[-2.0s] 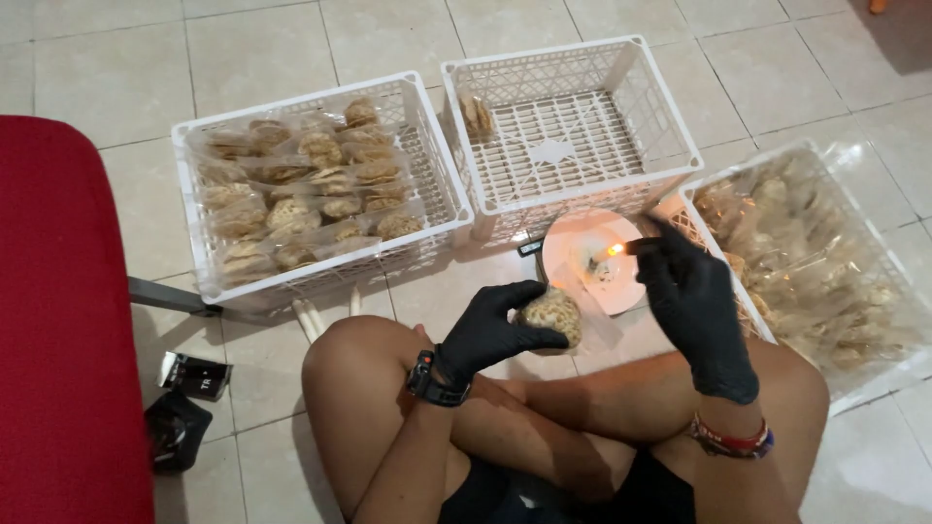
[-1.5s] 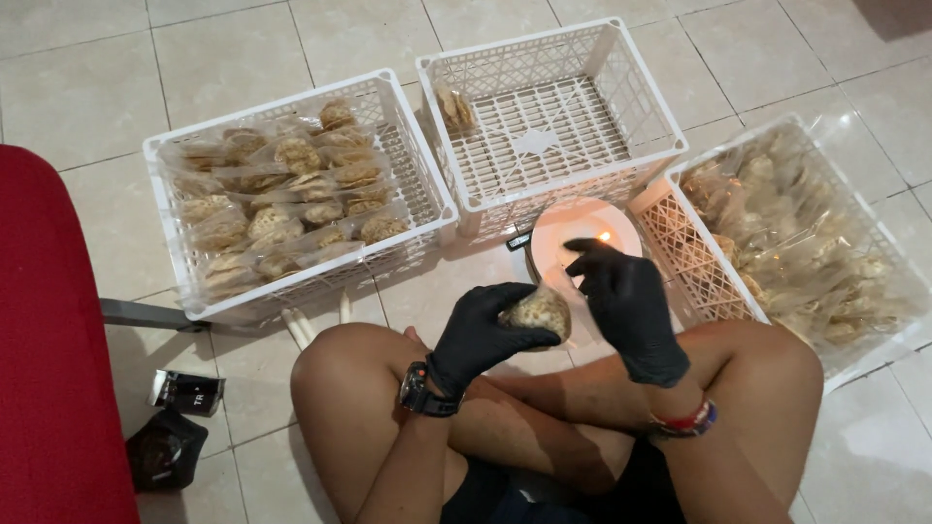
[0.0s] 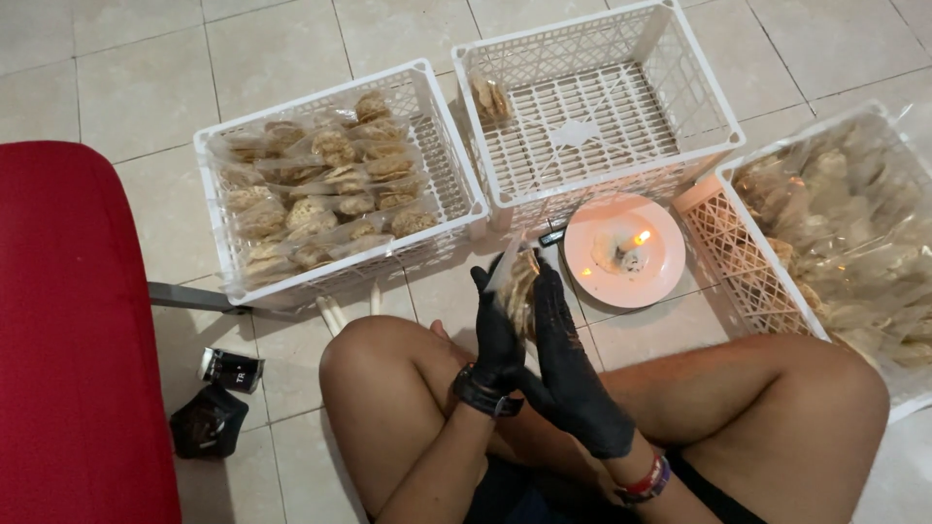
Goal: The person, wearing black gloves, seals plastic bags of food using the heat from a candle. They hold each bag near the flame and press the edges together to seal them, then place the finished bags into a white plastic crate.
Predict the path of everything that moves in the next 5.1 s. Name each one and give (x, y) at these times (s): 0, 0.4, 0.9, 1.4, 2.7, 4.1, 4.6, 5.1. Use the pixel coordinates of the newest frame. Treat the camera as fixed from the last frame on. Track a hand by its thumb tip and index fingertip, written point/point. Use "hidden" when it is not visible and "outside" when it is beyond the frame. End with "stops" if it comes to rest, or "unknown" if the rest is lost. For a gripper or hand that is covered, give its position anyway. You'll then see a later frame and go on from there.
clear bag of round crackers: (518, 287) (510, 298) (501, 288) (489, 308) (440, 202) (455, 206) stops
clear bag of round crackers: (489, 100) (489, 100) (489, 100) (489, 100) (489, 100) (489, 100) (489, 100) (500, 120)
left hand: (437, 331)/(477, 275) (451, 271)/(502, 241) (475, 272)/(509, 254) (428, 259)/(484, 236) (426, 279)/(446, 249) (361, 163)/(350, 145) (454, 164)/(356, 88) (482, 167)/(400, 102)
right hand: (503, 358)/(540, 287) (526, 325)/(575, 265) (489, 322)/(508, 254) (475, 240)/(462, 202) (443, 190)/(445, 186) (433, 149)/(424, 134) (437, 83)/(510, 38) (482, 75)/(485, 70)

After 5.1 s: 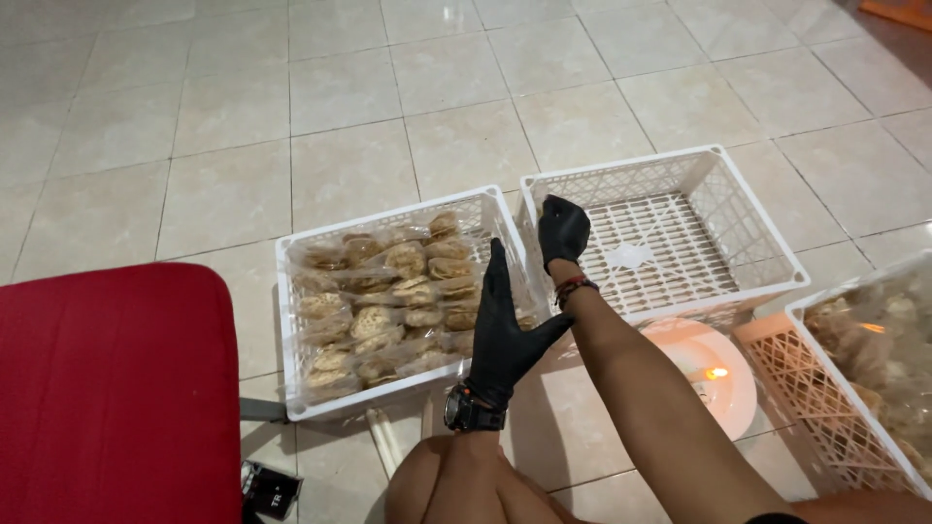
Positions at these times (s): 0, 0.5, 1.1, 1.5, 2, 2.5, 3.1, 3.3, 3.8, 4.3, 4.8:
clear bag of round crackers: (577, 252) (620, 301) (680, 487) outside (754, 517) outside (755, 515) (752, 522) (729, 514) (715, 511) (724, 513)
left hand: (581, 310)/(501, 242) (614, 361)/(561, 278) outside/(701, 485) outside/(743, 518) outside/(762, 517) outside/(743, 508) outside/(750, 480) (770, 521)/(748, 469) (720, 457)/(714, 450) (692, 446)/(708, 467) (713, 450)/(709, 441)
right hand: (547, 201)/(548, 196) (660, 261)/(653, 258) outside/(835, 443) (819, 502)/(846, 493) outside (832, 509)/(847, 502) (800, 477)/(791, 466) (797, 471)/(785, 463) (769, 470)/(755, 457) (757, 453)/(760, 465) (749, 466)/(743, 459)

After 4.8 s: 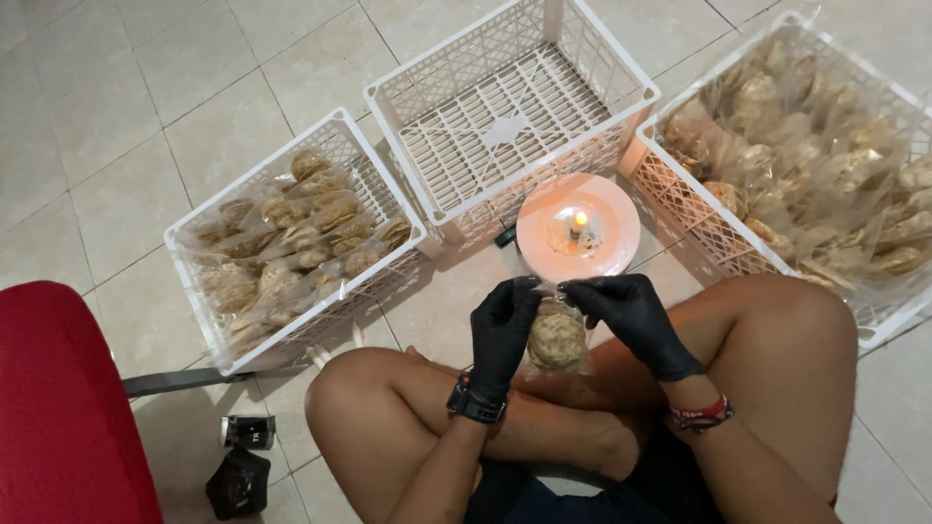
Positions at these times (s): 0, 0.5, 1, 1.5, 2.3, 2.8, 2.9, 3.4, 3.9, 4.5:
clear bag of round crackers: (556, 336) (557, 340) (563, 340) (552, 339) (555, 346) (563, 350) (538, 324) (535, 296) (514, 296) (519, 291)
left hand: (534, 288)/(533, 282) (534, 286)/(536, 285) (546, 297)/(539, 279) (534, 284)/(539, 288) (538, 284)/(543, 284) (524, 277)/(537, 272) (493, 269)/(503, 254) (555, 304)/(502, 256) (539, 301)/(511, 275) (547, 317)/(512, 269)
right hand: (572, 291)/(570, 287) (589, 274)/(582, 283) (576, 289)/(575, 284) (580, 276)/(572, 286) (571, 293)/(567, 283) (575, 278)/(563, 267) (569, 293)/(555, 246) (540, 313)/(541, 263) (518, 333)/(539, 258) (542, 309)/(531, 276)

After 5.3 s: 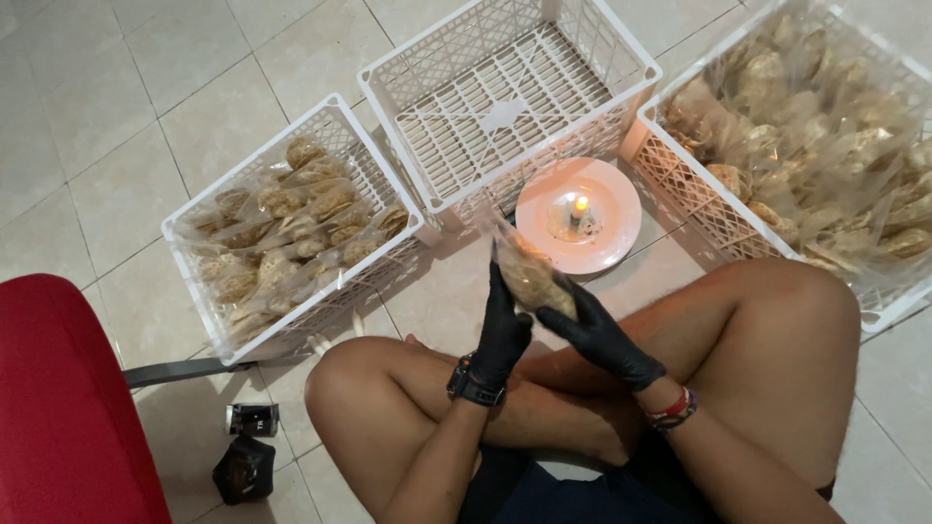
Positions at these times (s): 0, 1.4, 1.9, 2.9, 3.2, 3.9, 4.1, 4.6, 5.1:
clear bag of round crackers: (533, 281) (544, 289) (539, 283) (573, 310) (573, 319) (587, 324) (587, 323) (584, 319) (574, 309)
left hand: (531, 311)/(496, 243) (555, 304)/(543, 283) (570, 281)/(517, 262) (600, 329)/(587, 288) (608, 343)/(569, 295) (604, 352)/(584, 312) (598, 355)/(586, 320) (610, 343)/(585, 301) (588, 325)/(579, 297)
right hand: (527, 313)/(530, 273) (529, 341)/(529, 294) (550, 329)/(540, 297) (572, 284)/(570, 260) (579, 265)/(559, 268) (560, 271)/(567, 265) (557, 293)/(573, 262) (600, 296)/(604, 284) (615, 258)/(614, 248)

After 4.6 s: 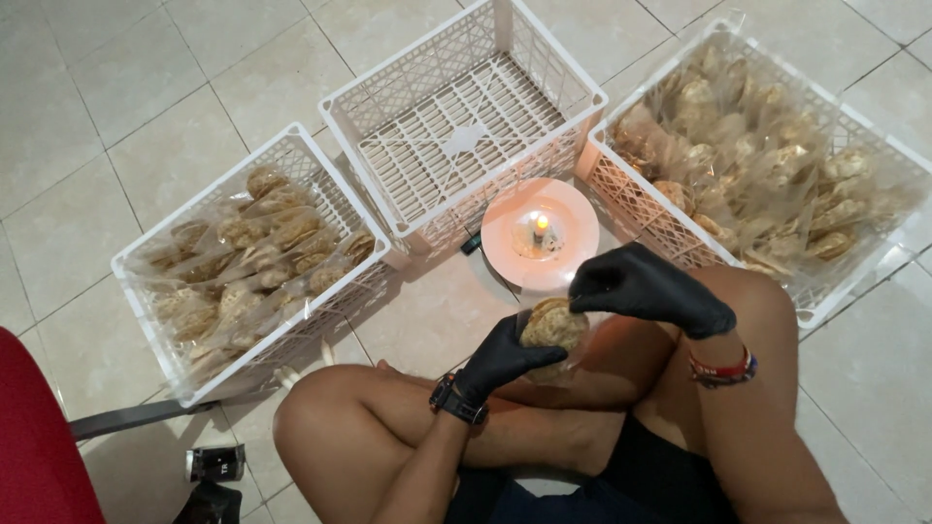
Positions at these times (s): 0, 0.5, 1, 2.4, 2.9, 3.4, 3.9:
clear bag of round crackers: (553, 333) (545, 324) (537, 319) (544, 332) (545, 333) (553, 357) (538, 334)
left hand: (579, 355)/(554, 315) (558, 339)/(549, 312) (556, 331)/(547, 307) (570, 327)/(548, 304) (559, 322)/(545, 302) (576, 368)/(560, 332) (558, 327)/(546, 311)
right hand: (567, 310)/(570, 299) (579, 274)/(578, 263) (536, 290)/(530, 274) (544, 277)/(530, 274) (548, 263)/(529, 273) (565, 305)/(551, 269) (597, 259)/(581, 230)

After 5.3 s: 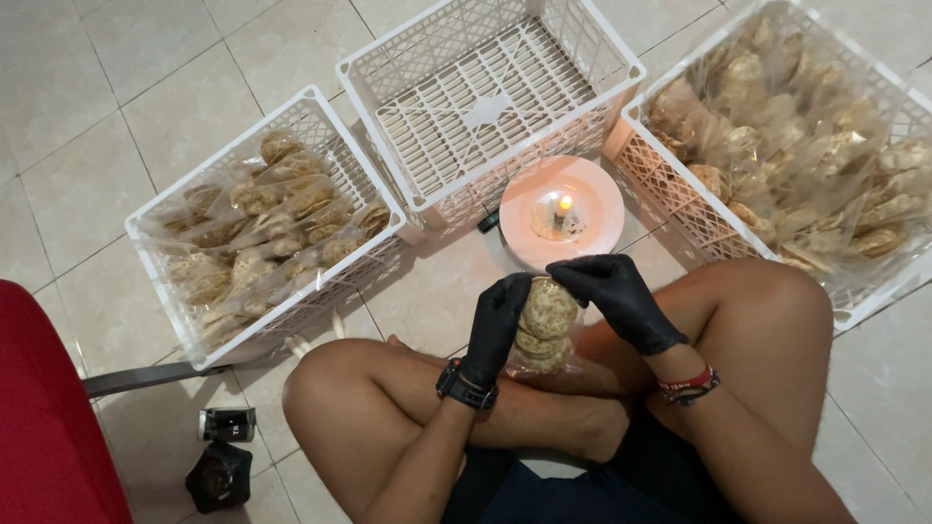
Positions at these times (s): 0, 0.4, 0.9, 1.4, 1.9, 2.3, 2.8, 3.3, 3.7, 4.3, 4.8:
clear bag of round crackers: (545, 323) (545, 326) (543, 328) (552, 336) (557, 338) (563, 346) (543, 328) (536, 318) (547, 317) (542, 301) (543, 308)
left hand: (529, 278)/(536, 275) (523, 270)/(534, 260) (516, 269)/(526, 267) (505, 272)/(519, 263) (507, 282)/(521, 276) (519, 300)/(533, 304) (526, 288)/(532, 311) (522, 291)/(529, 313) (537, 291)/(537, 280) (531, 292)/(539, 288) (533, 294)/(538, 289)
right hand: (556, 275)/(556, 269) (559, 272)/(558, 271) (560, 272)/(553, 265) (564, 270)/(556, 264) (568, 271)/(561, 270) (582, 281)/(577, 288) (581, 282)/(572, 295) (566, 275)/(564, 260) (549, 293)/(553, 290) (555, 297)/(559, 294) (552, 302)/(551, 285)

